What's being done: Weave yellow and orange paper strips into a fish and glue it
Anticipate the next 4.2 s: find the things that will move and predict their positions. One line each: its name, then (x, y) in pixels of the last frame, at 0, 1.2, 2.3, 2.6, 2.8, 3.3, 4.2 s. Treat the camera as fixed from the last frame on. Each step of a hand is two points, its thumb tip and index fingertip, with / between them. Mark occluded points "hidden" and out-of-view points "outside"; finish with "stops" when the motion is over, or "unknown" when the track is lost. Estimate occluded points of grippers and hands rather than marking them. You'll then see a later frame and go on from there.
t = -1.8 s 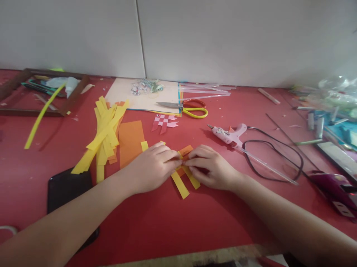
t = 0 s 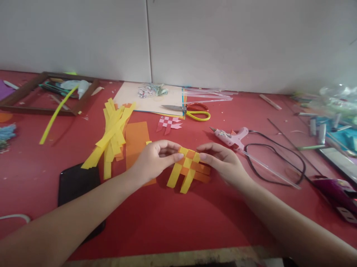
woven yellow and orange paper fish: (189, 165) (200, 143) (188, 148) (206, 138) (205, 138) (193, 154) (187, 153)
left hand: (185, 156)/(180, 151) (182, 146)/(183, 140) (176, 164)/(188, 140) (170, 155)/(177, 138) (164, 152)/(169, 137) (182, 147)/(177, 140) (181, 148)/(185, 138)
right hand: (197, 155)/(196, 152) (211, 151)/(205, 150) (198, 163)/(186, 151) (216, 138)/(215, 136) (215, 138)/(215, 135) (201, 147)/(197, 147) (184, 202)/(174, 182)

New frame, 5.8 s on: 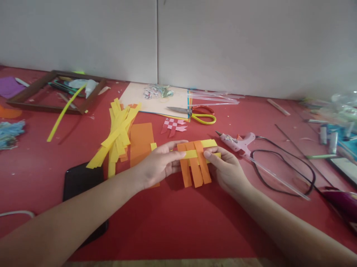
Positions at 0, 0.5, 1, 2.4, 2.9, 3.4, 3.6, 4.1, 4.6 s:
woven yellow and orange paper fish: (195, 159) (193, 158) (192, 159) (192, 181) stops
left hand: (185, 151)/(189, 143) (186, 154)/(192, 147) (187, 155)/(191, 149) (194, 174)/(198, 162) (195, 176)/(198, 163) (193, 177)/(197, 162) (193, 177)/(199, 163) (193, 178)/(199, 164) (193, 172)/(191, 165)
right hand: (204, 151)/(207, 155) (199, 157)/(203, 150) (202, 156)/(209, 156) (197, 167)/(196, 163) (196, 168)/(195, 164) (195, 169)/(194, 166) (194, 168)/(195, 166) (196, 167)/(195, 169) (201, 166)/(200, 166)

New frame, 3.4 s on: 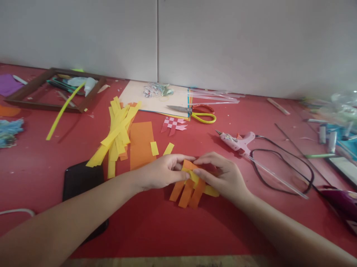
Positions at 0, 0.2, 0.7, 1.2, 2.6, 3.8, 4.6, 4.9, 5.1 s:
woven yellow and orange paper fish: (191, 180) (191, 181) (191, 182) (192, 181) (187, 175) (187, 171) stops
left hand: (193, 175)/(197, 160) (193, 176)/(198, 161) (193, 177)/(199, 163) (193, 170)/(191, 164) (193, 169)/(190, 155) (192, 164)/(188, 150) (193, 167)/(187, 147) stops
right hand: (195, 168)/(194, 164) (194, 167)/(195, 165) (196, 166)/(195, 167) (201, 165)/(199, 165) (196, 168)/(198, 164) (192, 173)/(195, 155) (191, 179)/(194, 157) (194, 172)/(193, 160) (195, 171)/(194, 163)

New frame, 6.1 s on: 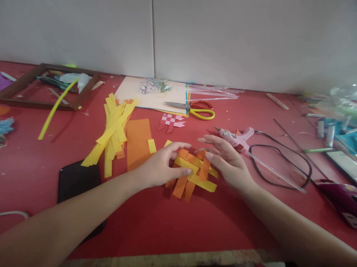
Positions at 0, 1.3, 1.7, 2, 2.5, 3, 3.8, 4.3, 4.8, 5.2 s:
woven yellow and orange paper fish: (192, 171) (191, 178) (190, 180) (191, 181) (191, 181) (190, 180) (191, 177) (190, 173) stops
left hand: (194, 172)/(190, 148) (194, 181)/(195, 157) (196, 183)/(196, 159) (196, 183)/(196, 159) (196, 183)/(195, 158) (196, 182)/(195, 159) (196, 178)/(193, 157) (196, 171)/(193, 155) (196, 168)/(194, 156) (195, 164)/(193, 153)
right hand: (206, 152)/(203, 140) (213, 167)/(213, 172) (201, 172)/(206, 176) (199, 175)/(203, 178) (195, 178)/(203, 172) (196, 171)/(202, 176) (195, 164)/(199, 153) (202, 152)/(199, 150) (198, 158)/(201, 150) (198, 160)/(195, 159)

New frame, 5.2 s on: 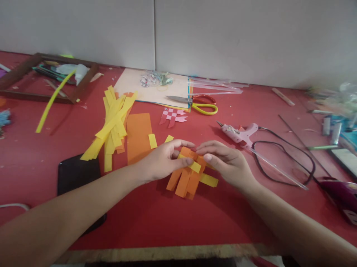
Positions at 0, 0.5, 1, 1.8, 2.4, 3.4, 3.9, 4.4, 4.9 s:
woven yellow and orange paper fish: (190, 169) (190, 167) (190, 168) (190, 164) (188, 158) (187, 163) stops
left hand: (197, 160)/(194, 149) (195, 157)/(193, 146) (197, 161)/(192, 147) (197, 157)/(189, 142) (184, 154)/(181, 136) (188, 166)/(188, 153) (193, 176)/(193, 149) (182, 173)/(195, 147) (181, 172)/(195, 146)
right hand: (200, 155)/(197, 155) (201, 152)/(197, 147) (198, 155)/(196, 150) (197, 157)/(197, 150) (196, 160)/(199, 146) (202, 163)/(194, 164) (205, 162)/(196, 161) (203, 163)/(194, 166) (198, 165)/(193, 168)

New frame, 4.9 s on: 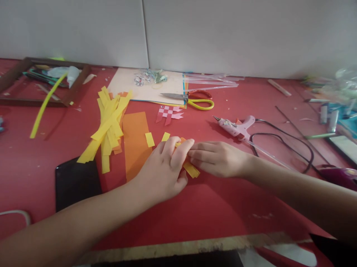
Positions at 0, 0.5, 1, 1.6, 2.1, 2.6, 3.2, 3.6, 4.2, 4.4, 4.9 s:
left hand: (179, 168)/(191, 142) (182, 165)/(189, 154) (187, 189)/(194, 165) (187, 201)/(195, 158) (188, 202)/(189, 153) (187, 203)/(188, 151) (188, 196)/(188, 152) (183, 170)/(188, 147) (183, 153)/(174, 145) (182, 149)/(176, 143) (191, 151)/(185, 149)
right hand: (196, 160)/(191, 164) (204, 180)/(193, 177) (204, 183)/(194, 175) (205, 181)/(194, 175) (206, 169)/(196, 156) (203, 170)/(191, 157) (202, 170)/(189, 157) (199, 167)/(188, 160) (198, 161)/(188, 160) (201, 161)/(188, 160) (197, 155)/(201, 148)

